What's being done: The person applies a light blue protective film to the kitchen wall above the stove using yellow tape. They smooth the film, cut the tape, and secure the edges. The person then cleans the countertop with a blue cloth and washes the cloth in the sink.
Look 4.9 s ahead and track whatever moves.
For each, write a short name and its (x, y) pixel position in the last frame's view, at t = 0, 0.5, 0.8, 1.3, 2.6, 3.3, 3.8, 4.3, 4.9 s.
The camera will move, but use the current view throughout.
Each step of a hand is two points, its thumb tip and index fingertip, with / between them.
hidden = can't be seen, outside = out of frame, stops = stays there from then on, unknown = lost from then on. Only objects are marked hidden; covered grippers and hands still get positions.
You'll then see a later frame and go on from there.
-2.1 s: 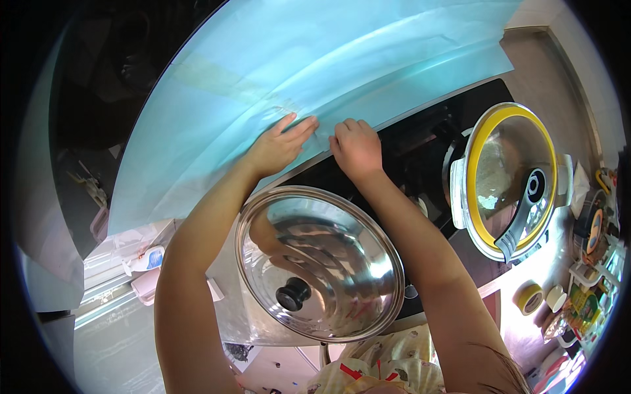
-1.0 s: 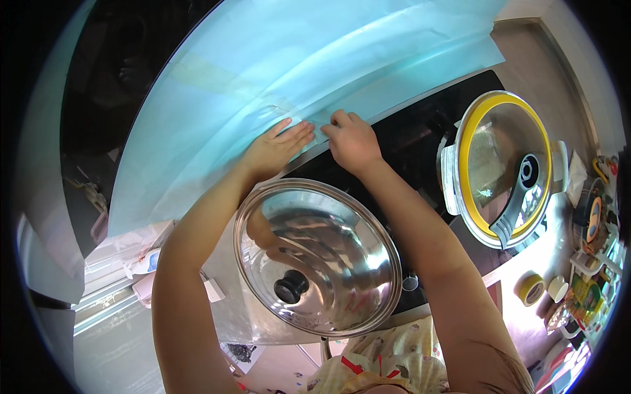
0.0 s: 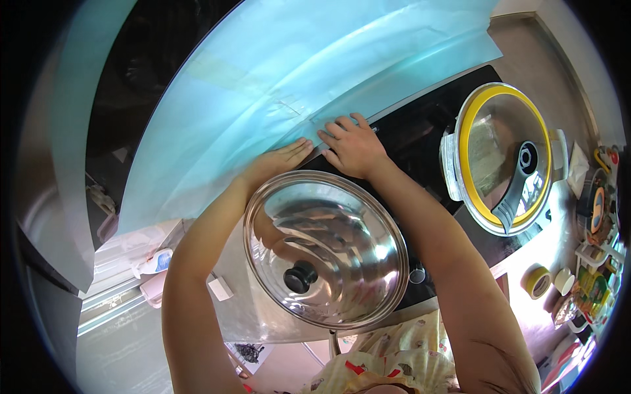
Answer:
yellow tape roll: (536, 282) (536, 282) (536, 282) (541, 279) (451, 335) (391, 367) (368, 380) (299, 368) (239, 343)
clear plastic bag: hidden hidden hidden hidden (283, 262) (241, 320) (209, 294) (188, 259) (194, 263)
left hand: (295, 166)/(309, 148) (285, 162)/(306, 150) (275, 155)/(291, 144) (181, 260)/(177, 265) (278, 291)/(263, 284) (256, 337)/(247, 331) (222, 314)/(211, 308) (194, 276)/(180, 275) (245, 326)/(250, 320)
right hand: (325, 151)/(323, 132) (385, 178)/(377, 158) (433, 274)/(428, 263) (529, 290)/(537, 283) (446, 340)/(453, 336) (389, 367)/(395, 363) (370, 378)/(375, 375) (310, 368)/(312, 365) (258, 354)/(250, 350)

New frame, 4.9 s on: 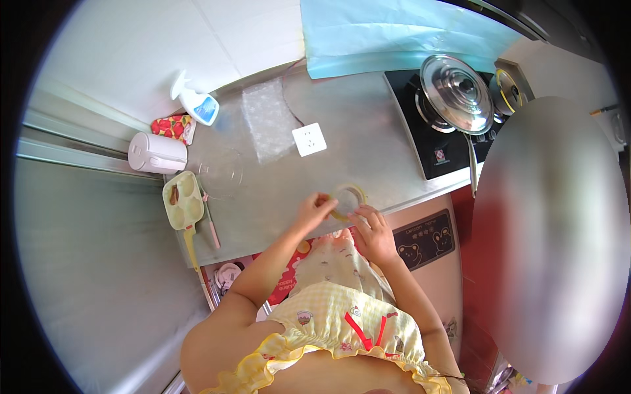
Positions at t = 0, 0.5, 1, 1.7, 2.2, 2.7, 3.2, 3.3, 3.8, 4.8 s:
yellow tape roll: (347, 202) (262, 114) (269, 112) stops
dark blue cloth: (532, 298) (532, 298) (532, 298) (532, 298) (530, 296) (536, 264) (506, 277) (501, 278) (392, 255) (358, 198)
left hand: (333, 197)/(329, 198) (259, 121)/(261, 127) (396, 193)/(393, 201) (505, 293)/(502, 292) (520, 305)/(526, 304) (527, 274)/(531, 273) (505, 273)/(507, 262) (500, 275)/(501, 264) (383, 250)/(373, 239) (372, 209)/(362, 183)
right hand: (359, 229)/(354, 217) (389, 246)/(387, 243) (438, 283)/(436, 287) (472, 337)/(471, 337) (477, 354)/(476, 354) (481, 352)/(480, 352) (489, 334)/(489, 333) (486, 330)/(486, 329) (468, 316)/(468, 314) (429, 281)/(428, 278)

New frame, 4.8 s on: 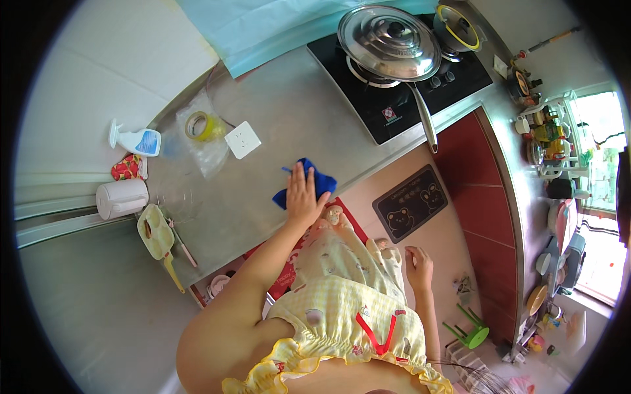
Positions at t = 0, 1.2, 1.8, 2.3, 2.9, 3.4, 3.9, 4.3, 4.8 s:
dark blue cloth: (308, 184) (248, 215) (215, 193) (311, 163) (357, 144) (312, 190) (281, 83) (360, 154) (239, 203)
left hand: (327, 191)/(309, 167) (246, 225)/(238, 202) (225, 193)/(213, 187) (316, 169)/(310, 154) (359, 151)/(362, 142) (321, 201)/(319, 185) (294, 88)/(289, 80) (353, 164)/(360, 158) (250, 194)/(240, 191)
right hand: (409, 254)/(408, 250) (394, 239)/(393, 236) (403, 237)/(402, 234) (409, 245)/(407, 241) (411, 258)/(409, 255) (409, 259)/(408, 256) (421, 277)/(420, 274) (412, 272)/(412, 270) (424, 296)/(424, 294)

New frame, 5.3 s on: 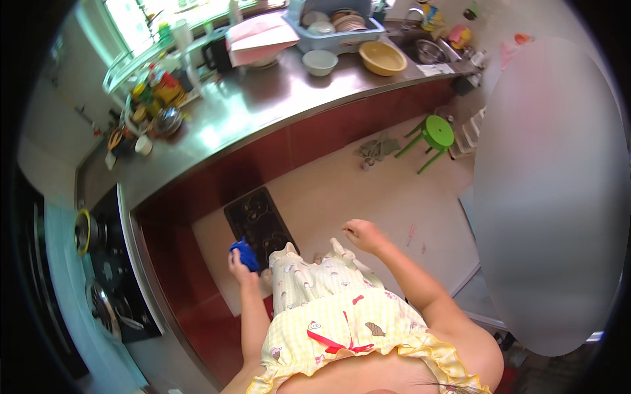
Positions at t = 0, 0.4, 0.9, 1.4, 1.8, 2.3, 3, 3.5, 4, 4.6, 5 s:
dark blue cloth: (245, 256) (326, 182) (371, 125) (356, 79) (409, 59) (409, 59) (409, 59) (409, 59) (409, 59) (409, 59) (401, 66)
yellow plastic basin: (383, 58) (383, 58) (383, 58) (383, 58) (379, 63) (374, 67) (415, 54) (415, 56) (404, 70) (402, 68) (404, 63)
translucent dish rack lid: (331, 3) (331, 3) (331, 3) (331, 3) (331, 3) (331, 3) (331, 3) (331, 3) (340, 3) (350, 9) (358, 8)
left hand: (235, 249)/(239, 245) (339, 151)/(345, 146) (390, 83)/(392, 83) (362, 50)/(361, 52) (368, 77)/(354, 79) (364, 84)/(357, 83) (408, 69)/(402, 67) (414, 62)/(408, 65) (372, 3)/outside (387, 38)/(381, 33) (405, 68)/(401, 76)
right hand: (346, 232)/(345, 229) (361, 175)/(359, 167) (399, 101)/(400, 99) (415, 91)/(412, 90) (420, 95)/(417, 94) (459, 138)/(457, 137) (435, 64)/(432, 65) (430, 68)/(427, 67) (420, 74)/(416, 73) (417, 72)/(415, 70) (405, 68)/(403, 66)

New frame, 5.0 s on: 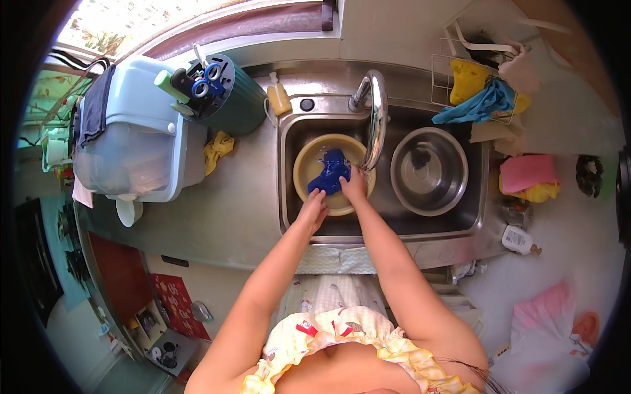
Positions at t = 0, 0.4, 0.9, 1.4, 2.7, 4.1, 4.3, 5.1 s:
dark blue cloth: (330, 172) (318, 182) (324, 175) (320, 189) (331, 174) (312, 194) (327, 195) (303, 191)
left hand: (321, 189)/(318, 190) (311, 174)/(320, 176) (311, 179)/(311, 176) (312, 172)/(325, 174) (322, 199)/(324, 192) (313, 172)/(324, 180) (311, 177)/(323, 179) (305, 168)/(316, 176)
right hand: (343, 176)/(347, 167) (302, 191)/(305, 183) (343, 184)/(342, 167) (302, 201)/(307, 201) (334, 195)/(334, 191) (307, 192)/(312, 196) (336, 174)/(341, 179) (297, 208)/(300, 209)

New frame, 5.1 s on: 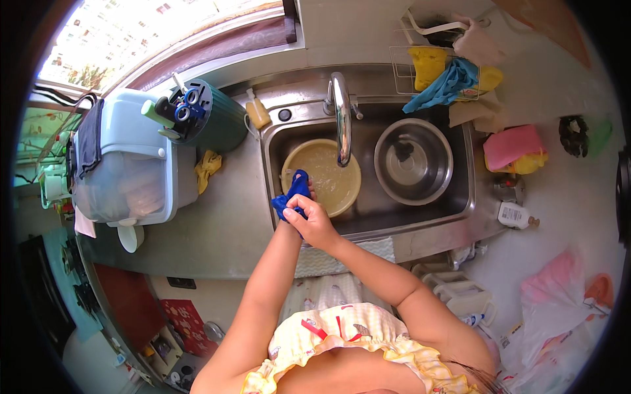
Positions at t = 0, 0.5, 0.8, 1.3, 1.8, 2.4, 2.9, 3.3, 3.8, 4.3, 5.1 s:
dark blue cloth: (293, 196) (317, 183) (311, 180) (347, 187) (333, 189) (304, 212) (292, 220) (295, 220) (303, 211) (320, 185) (320, 185)
yellow plastic basin: (320, 178) (320, 178) (320, 178) (320, 178) (320, 178) (322, 174) (343, 181) (351, 183) (329, 176) (323, 176) (323, 176)
left hand: (294, 174)/(305, 181) (292, 187)/(302, 184) (312, 202)/(302, 180) (341, 206)/(331, 175) (333, 183)/(336, 185) (282, 197)/(299, 198) (269, 208)/(290, 206) (272, 207)/(293, 206) (282, 201)/(303, 196) (324, 194)/(329, 191) (350, 174)/(357, 175)
right hand: (287, 212)/(290, 213) (335, 175)/(339, 174) (323, 189)/(323, 183) (371, 177)/(344, 169) (340, 175)/(328, 174) (346, 188)/(348, 189) (352, 184)/(358, 185) (338, 212)/(347, 213) (352, 194)/(354, 192) (434, 177)/(444, 169) (447, 172)/(452, 174)

